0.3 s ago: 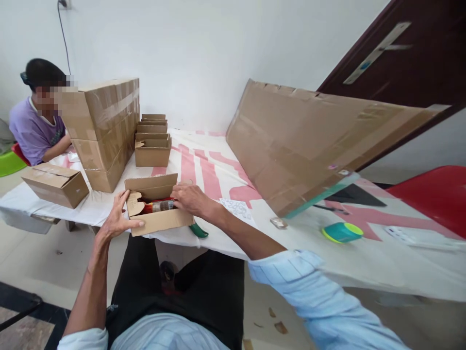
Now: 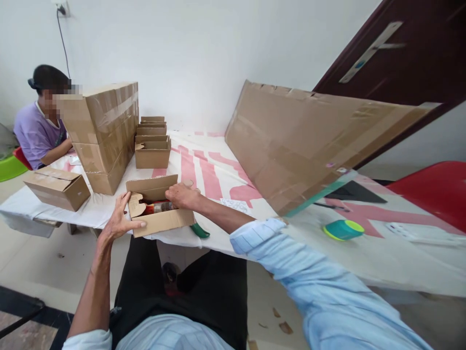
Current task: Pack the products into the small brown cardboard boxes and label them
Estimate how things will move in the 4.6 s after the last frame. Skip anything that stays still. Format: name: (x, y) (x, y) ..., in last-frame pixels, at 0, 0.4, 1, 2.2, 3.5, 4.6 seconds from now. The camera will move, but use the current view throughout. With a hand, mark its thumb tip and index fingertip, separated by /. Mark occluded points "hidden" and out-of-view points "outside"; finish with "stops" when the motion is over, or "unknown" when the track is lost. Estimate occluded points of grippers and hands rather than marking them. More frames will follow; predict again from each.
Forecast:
small brown cardboard box: (159, 207) (158, 207) (160, 209) (160, 209) (160, 209) (161, 181)
red snack packet: (158, 207) (160, 204) (169, 172) (157, 161) (156, 167) (156, 157)
left hand: (144, 223)/(131, 191) (144, 222)/(131, 190) (150, 189)/(146, 168) (149, 166)/(144, 162) (148, 173)/(147, 164) (138, 162)/(134, 162)
right hand: (177, 206)/(172, 204) (172, 197)/(170, 200) (183, 155)/(182, 152) (165, 160)/(173, 165) (167, 171)/(176, 171) (180, 174)/(190, 176)

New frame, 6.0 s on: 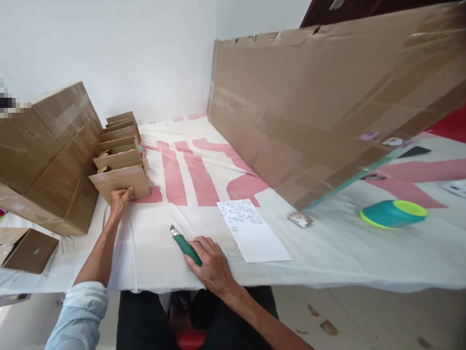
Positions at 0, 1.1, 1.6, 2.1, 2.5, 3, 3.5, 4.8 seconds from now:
small brown cardboard box: hidden (124, 166) (122, 178) stops
green utility knife: (186, 247) (185, 247) (185, 243) (192, 234) (199, 251) stops
right hand: (190, 253)/(186, 248) (187, 254)/(186, 247) (189, 249)/(185, 241) (194, 239)/(192, 234) (219, 239)/(216, 231) (244, 249)/(243, 241) (239, 258)/(237, 246) (145, 330)/(146, 336)

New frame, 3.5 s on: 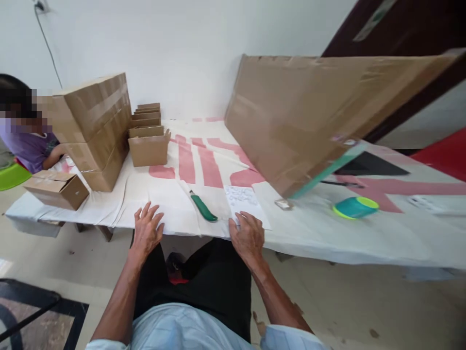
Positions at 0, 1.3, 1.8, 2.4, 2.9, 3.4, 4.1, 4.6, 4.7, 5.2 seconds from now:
small taped brown cardboard box: (57, 190) (57, 190) (57, 190) (57, 190) (57, 190) (57, 190) (57, 190) (57, 190) (57, 190) (63, 198)
left hand: (160, 224)/(164, 217) (185, 255)/(186, 255) (186, 256)/(187, 257) (189, 266)/(192, 264) (187, 270)/(192, 267) (178, 250)/(180, 249) (123, 231)/(122, 224) (100, 232)/(95, 224) (92, 228)/(84, 220) (82, 202)/(67, 190)
right hand: (231, 220)/(231, 214) (160, 233)/(159, 238) (156, 234)/(162, 238) (164, 231)/(159, 233) (166, 231)/(157, 233) (168, 231)/(164, 234) (203, 212)/(204, 210) stops

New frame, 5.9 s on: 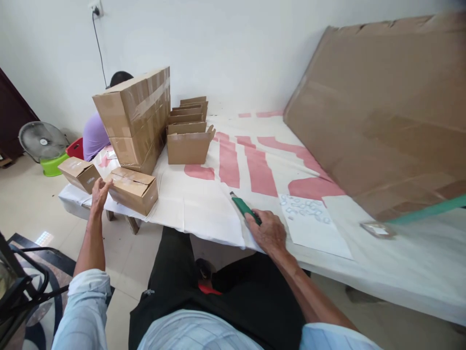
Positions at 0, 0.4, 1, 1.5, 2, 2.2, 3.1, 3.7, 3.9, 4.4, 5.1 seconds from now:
green utility knife: (244, 208) (245, 207) (255, 216) (258, 220) (247, 200) stops
small taped brown cardboard box: (132, 191) (174, 201) (192, 206) (189, 209) (184, 206) (182, 207) (182, 212) (182, 212) (183, 208) (203, 196) (214, 195)
small white label sticker: hidden hidden hidden (167, 206) (167, 206) (167, 206) hidden (182, 205) (175, 202) (268, 207) hidden
left hand: (112, 178)/(107, 181) (150, 210)/(145, 199) (174, 225)/(166, 194) (188, 230)/(174, 198) (194, 228)/(177, 194) (199, 227)/(182, 193) (203, 226)/(186, 190) (203, 227)/(186, 191) (201, 227)/(185, 192) (174, 216)/(161, 187) (170, 210)/(156, 190)
right hand: (247, 215)/(248, 212) (248, 215)/(249, 212) (247, 215)/(250, 213) (248, 216)/(250, 216) (229, 194)/(222, 189) (197, 198)/(189, 199) (189, 196)/(189, 199) (185, 195)/(189, 201) (186, 190)/(190, 195) (264, 205)/(264, 205) (347, 216)/(342, 218)

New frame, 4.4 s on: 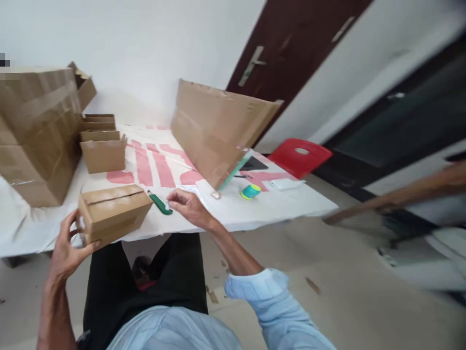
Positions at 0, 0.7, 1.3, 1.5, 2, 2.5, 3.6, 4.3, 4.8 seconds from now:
small taped brown cardboard box: (114, 214) (101, 212) (103, 214) (104, 214) (104, 213) (105, 214) (108, 214) (108, 214) hidden
right hand: (167, 204)/(168, 204) (207, 198)/(205, 200) (192, 196)/(190, 197) (192, 196)/(190, 197) (191, 196)/(189, 199) (194, 199)/(188, 200) (195, 205)/(189, 203) (191, 200)/(187, 200) (192, 202)/(190, 205)

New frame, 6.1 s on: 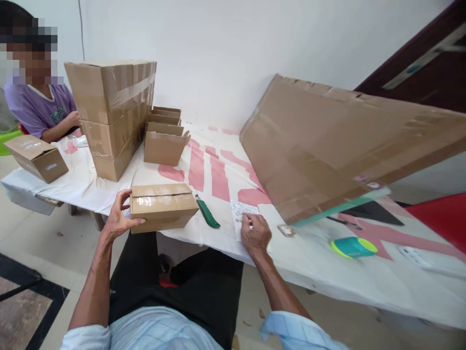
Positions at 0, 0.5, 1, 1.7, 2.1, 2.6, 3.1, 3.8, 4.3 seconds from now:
green utility knife: (207, 213) (207, 213) (207, 213) (205, 206) (191, 188) (157, 195) (182, 191) (203, 208) hidden
small taped brown cardboard box: (163, 207) (147, 200) (156, 204) (161, 211) (161, 213) (158, 216) (160, 213) (159, 204) (166, 197)
left hand: (145, 221)/(132, 191) (122, 211)/(113, 185) (131, 214)/(121, 187) (137, 213)/(134, 197) (138, 217)/(137, 197) (139, 219)/(137, 197) (137, 215)/(135, 193) (138, 210)/(133, 178) (145, 202)/(140, 176)
right hand: (244, 215)/(239, 217) (181, 218)/(177, 200) (193, 215)/(184, 206) (209, 214)/(209, 215) (193, 191)/(192, 193) (159, 195)/(160, 198) (182, 191)/(190, 193) (205, 203)/(199, 198) (182, 200)/(180, 197)

